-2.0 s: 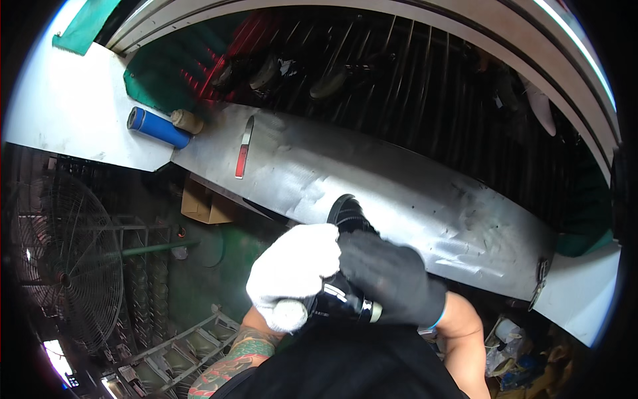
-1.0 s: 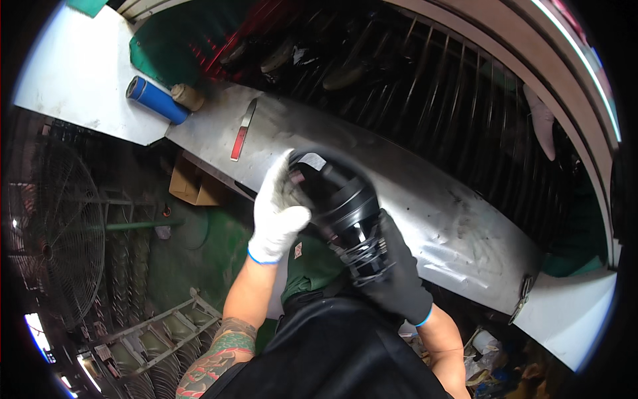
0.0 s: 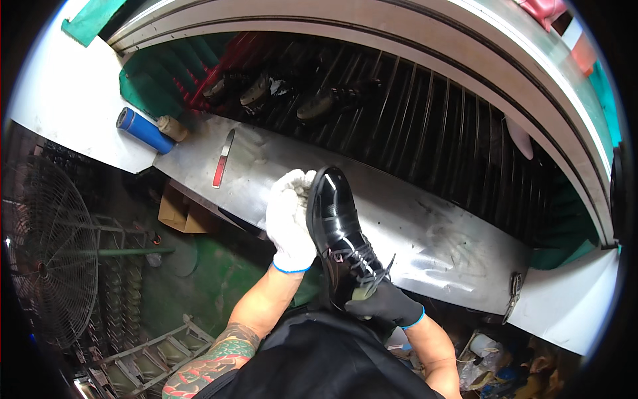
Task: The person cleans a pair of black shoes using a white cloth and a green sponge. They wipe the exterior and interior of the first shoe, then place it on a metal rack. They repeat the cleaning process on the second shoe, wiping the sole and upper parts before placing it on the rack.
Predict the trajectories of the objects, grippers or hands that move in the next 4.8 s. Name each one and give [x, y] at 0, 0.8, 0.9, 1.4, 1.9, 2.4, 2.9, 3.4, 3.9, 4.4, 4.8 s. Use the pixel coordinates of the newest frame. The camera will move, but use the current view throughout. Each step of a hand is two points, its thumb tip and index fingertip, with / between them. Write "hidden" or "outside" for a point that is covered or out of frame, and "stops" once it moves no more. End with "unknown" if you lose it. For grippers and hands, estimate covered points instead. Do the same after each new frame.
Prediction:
black patent lace-up shoe: [344, 239] [442, 135] [444, 122] [448, 116] [452, 109] [456, 102] stops
black patent lace-up shoe: [334, 102] [334, 102] [334, 102] [334, 102] [334, 102] [347, 98] [296, 213] [301, 239] [318, 229] [299, 250] [319, 227]
black rubber shoe sole: hidden hidden hidden hidden hidden [378, 197] [371, 193] [341, 192] [336, 182] [344, 190] [337, 180]
left hand: [290, 191]/[302, 172] [314, 219]/[313, 213] [317, 219]/[316, 212] [320, 227]/[320, 219] [319, 220]/[320, 210] [333, 128]/[331, 99] [286, 250]/[324, 227] [306, 282]/[271, 238] [314, 281]/[285, 237] [306, 288]/[275, 246] [312, 281]/[283, 235]
right hand: [349, 306]/[342, 270] [432, 151]/[437, 136] [436, 142]/[443, 129] [388, 79]/[393, 68] [410, 90]/[413, 76] [379, 252]/[372, 240] [394, 149]/[390, 142] [344, 233]/[359, 159] [338, 247]/[348, 163] [380, 171]/[363, 146] [339, 248]/[349, 170]

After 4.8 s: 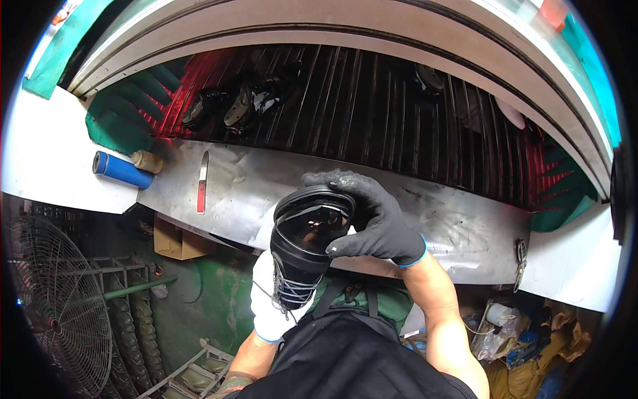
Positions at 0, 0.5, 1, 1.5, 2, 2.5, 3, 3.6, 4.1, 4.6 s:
black patent lace-up shoe: [305, 245] [306, 245] [303, 248] [283, 240] [287, 236] [336, 227] [319, 264] [312, 254] [345, 228] [335, 210]
black rubber shoe sole: [314, 194] [317, 196] [313, 197] [316, 228] [316, 226] [313, 212] [305, 247] [293, 237] [328, 216] [298, 215]
left hand: [314, 290]/[274, 252] [315, 290]/[274, 251] [313, 291]/[268, 252] [292, 306]/[279, 256] [303, 301]/[282, 255] [314, 295]/[311, 273] [312, 280]/[303, 229] [307, 246]/[282, 201] [304, 269]/[291, 233] [304, 220]/[288, 146]
right hand: [331, 260]/[326, 180] [330, 259]/[320, 182] [328, 266]/[311, 182] [304, 272]/[304, 186] [322, 269]/[323, 200] [315, 255]/[330, 202] [333, 281]/[312, 232] [311, 287]/[323, 219] [389, 184]/[384, 169] [324, 241]/[345, 150]

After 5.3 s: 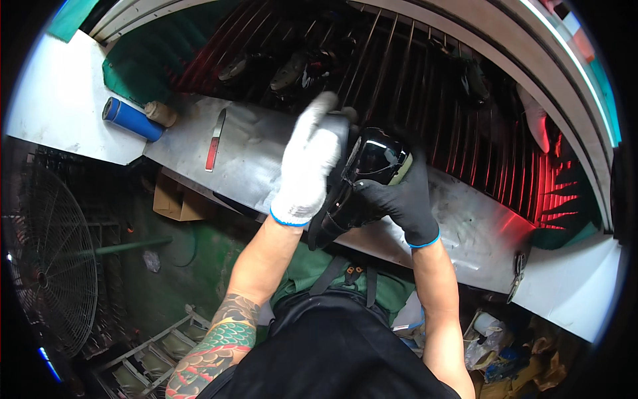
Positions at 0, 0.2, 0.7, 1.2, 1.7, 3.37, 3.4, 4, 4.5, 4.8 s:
black patent lace-up shoe: [367, 178] [370, 176] [373, 194] [339, 252] [333, 211] [349, 225] [350, 227] [359, 225] [459, 91] [459, 90]
black rubber shoe sole: [335, 170] [337, 165] [337, 173] [310, 249] [304, 199] [315, 226] [319, 228] [334, 238] hidden hidden
left hand: [332, 136]/[327, 98] [332, 138]/[326, 98] [342, 181]/[345, 119] [300, 274]/[314, 236] [281, 234]/[289, 182] [297, 188]/[309, 148] [295, 165]/[301, 138] [314, 198]/[313, 197] [314, 196]/[314, 192] [317, 203]/[313, 205]
right hand: [354, 189]/[384, 128] [359, 186]/[388, 127] [341, 235]/[380, 160] [330, 261]/[333, 214] [330, 229]/[333, 173] [356, 289]/[353, 230] [357, 292]/[351, 235] [377, 278]/[363, 232] [442, 104]/[455, 88] [409, 68]/[420, 53]

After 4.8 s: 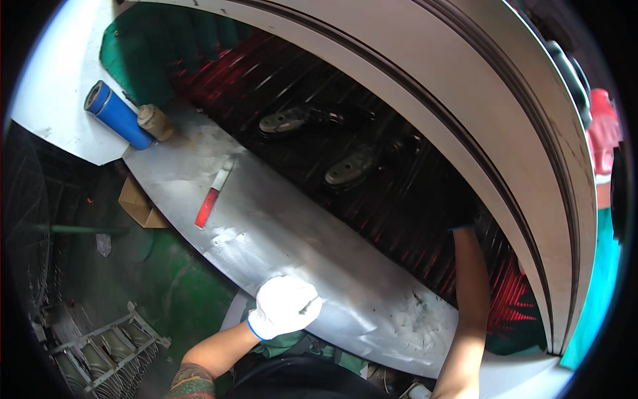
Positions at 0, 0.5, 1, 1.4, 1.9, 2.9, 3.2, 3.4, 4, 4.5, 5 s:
black patent lace-up shoe: [474, 207] [480, 211] [487, 215] stops
black patent lace-up shoe: [364, 163] [364, 163] [378, 158] [331, 269] [269, 315] [367, 356] [364, 357] [360, 356] [342, 346] [319, 346] [341, 346]
black rubber shoe sole: hidden hidden [385, 280] [383, 280] [365, 301] [397, 317] [397, 317] [394, 313] [374, 324] [347, 327] [383, 322]
left hand: [311, 298]/[308, 302] [318, 295]/[312, 299] [349, 182]/[354, 154] [282, 289]/[328, 270] [273, 362]/[258, 304] [308, 355]/[310, 326] [307, 355]/[310, 326] [304, 356]/[306, 326] [291, 378]/[273, 312] [282, 370]/[289, 318] [296, 370]/[284, 320]
right hand: [435, 166]/[450, 151] [429, 158]/[443, 134] [351, 353]/[345, 327] [412, 254]/[414, 239] [395, 289]/[390, 247] [377, 367]/[412, 309] [375, 367]/[409, 308] [373, 367]/[405, 303] [350, 380]/[383, 285] [340, 350]/[359, 309] [343, 350]/[384, 288]

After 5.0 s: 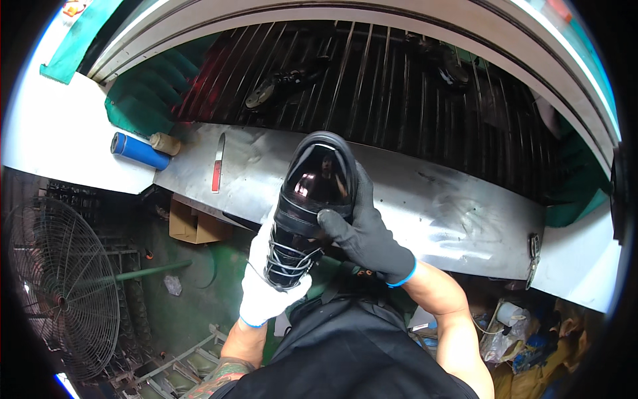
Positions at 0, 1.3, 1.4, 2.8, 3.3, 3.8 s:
black patent lace-up shoe: [309, 209] [329, 229] [328, 228] [364, 181] [361, 180] [341, 247]
black rubber shoe sole: [351, 180] [311, 202] [307, 211] [305, 178] [310, 182] [284, 246]
left hand: [311, 278]/[278, 223] [314, 224]/[299, 184] [321, 226]/[298, 179] [286, 167]/[293, 115] [292, 158]/[289, 110] [298, 290]/[284, 181]
right hand: [319, 218]/[348, 156] [317, 260]/[338, 178] [315, 263]/[339, 178] [346, 213]/[374, 123] [342, 211]/[372, 123] [328, 273]/[319, 210]

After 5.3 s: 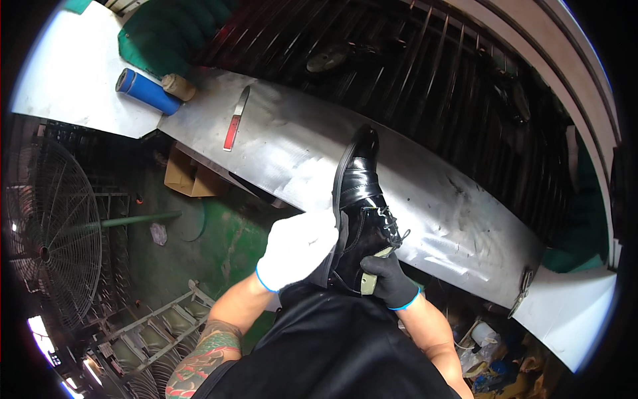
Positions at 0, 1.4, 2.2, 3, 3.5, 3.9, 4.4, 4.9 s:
black patent lace-up shoe: [364, 214] [352, 223] [384, 189] [328, 235] [339, 230] [346, 220] [392, 232] [410, 215]
black rubber shoe sole: [338, 214] [351, 176] [346, 187] [359, 245] [369, 240] [369, 257] [365, 229] [382, 220]
left hand: [331, 230]/[331, 217] [320, 235]/[367, 159] [376, 254]/[345, 150] [303, 264]/[315, 217] [311, 231]/[323, 209] [341, 316]/[315, 202] [354, 289]/[363, 261] [348, 195]/[344, 196]
right hand: [360, 264]/[349, 227] [371, 275]/[395, 211] [378, 271]/[413, 197] [363, 233]/[362, 248] [358, 248]/[366, 237] [365, 246]/[369, 215] [397, 276]/[383, 250] [420, 270]/[415, 223]

